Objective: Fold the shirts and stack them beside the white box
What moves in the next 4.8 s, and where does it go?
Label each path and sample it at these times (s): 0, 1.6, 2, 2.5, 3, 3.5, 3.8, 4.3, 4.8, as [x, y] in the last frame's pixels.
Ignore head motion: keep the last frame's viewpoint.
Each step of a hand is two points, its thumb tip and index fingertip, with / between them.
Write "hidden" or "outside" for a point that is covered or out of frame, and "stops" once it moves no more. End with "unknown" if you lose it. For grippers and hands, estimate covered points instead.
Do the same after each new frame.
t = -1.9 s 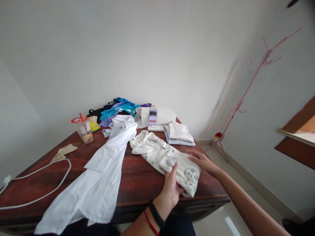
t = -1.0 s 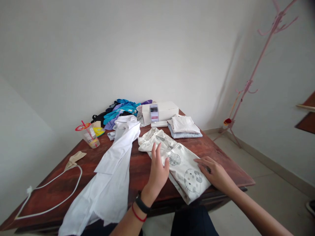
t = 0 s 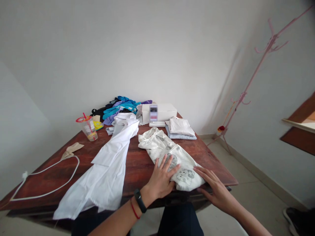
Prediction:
cream T-shirt with grey print: [171, 158] [168, 162] [167, 162] [170, 162] [171, 165] [173, 160] [174, 165] [185, 138] [180, 127]
left hand: [173, 183]/[181, 166] [157, 160]/[160, 162] [154, 158]/[149, 150] [174, 163]/[174, 152] [176, 163]/[174, 152] [175, 159]/[172, 146] [176, 166]/[178, 154] [152, 142]/[157, 139] [155, 141]/[161, 147]

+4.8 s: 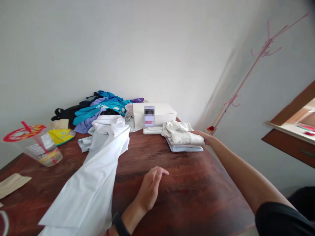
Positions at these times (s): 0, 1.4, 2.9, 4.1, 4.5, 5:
left hand: [160, 168]/[169, 175] [151, 160]/[154, 164] [152, 162]/[155, 164] [161, 177]/[163, 173] [161, 177]/[164, 175] [136, 155]/[127, 149]
right hand: [189, 131]/[188, 135] [158, 170]/[155, 176] [158, 171]/[155, 175] [157, 174]/[155, 169] [158, 176]/[155, 171] [158, 169]/[155, 167]

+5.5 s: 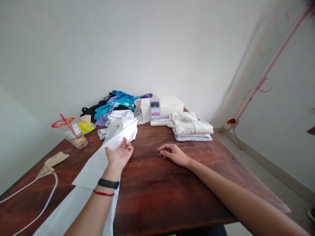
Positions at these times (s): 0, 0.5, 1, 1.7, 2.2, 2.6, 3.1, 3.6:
white collared dress shirt: [96, 173] [96, 173] [100, 167] [108, 164] [107, 167] stops
left hand: [106, 148]/[123, 138] [117, 147]/[123, 139] [121, 141]/[130, 137] [154, 148]/[164, 159] [160, 156]/[170, 162] [159, 170]/[161, 164] [116, 181]/[112, 171] [120, 192]/[116, 176]

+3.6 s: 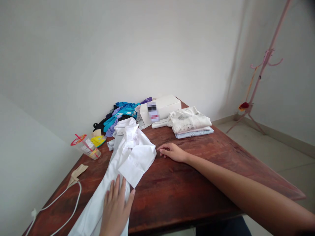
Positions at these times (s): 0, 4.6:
white collared dress shirt: [114, 170] [139, 180]
left hand: [130, 193]/[126, 179] [89, 146]/[78, 145]
right hand: [159, 151]/[157, 152] [165, 139]/[166, 138]

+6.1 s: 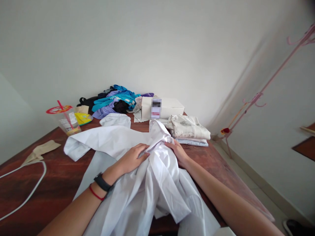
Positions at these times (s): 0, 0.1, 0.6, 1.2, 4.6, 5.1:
white collared dress shirt: [144, 180] [144, 180] [144, 180] [140, 182] [148, 188] [134, 208]
left hand: [150, 152]/[153, 150] [150, 153]/[153, 150] [150, 153]/[153, 150] [153, 154]/[155, 145] [142, 143]/[144, 147] [110, 121]/[100, 127]

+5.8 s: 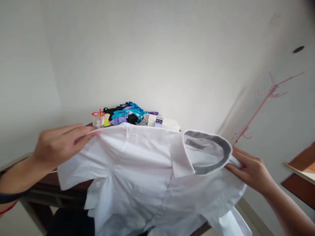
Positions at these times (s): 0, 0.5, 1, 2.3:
white collared dress shirt: [155, 184] [145, 185] stops
left hand: [93, 133]/[91, 133] [110, 147]/[108, 150] [153, 164]/[155, 154] [158, 157]/[157, 154]
right hand: [224, 164]/[221, 159] [178, 158]/[177, 161] [175, 159]/[174, 157] [230, 204]/[229, 203]

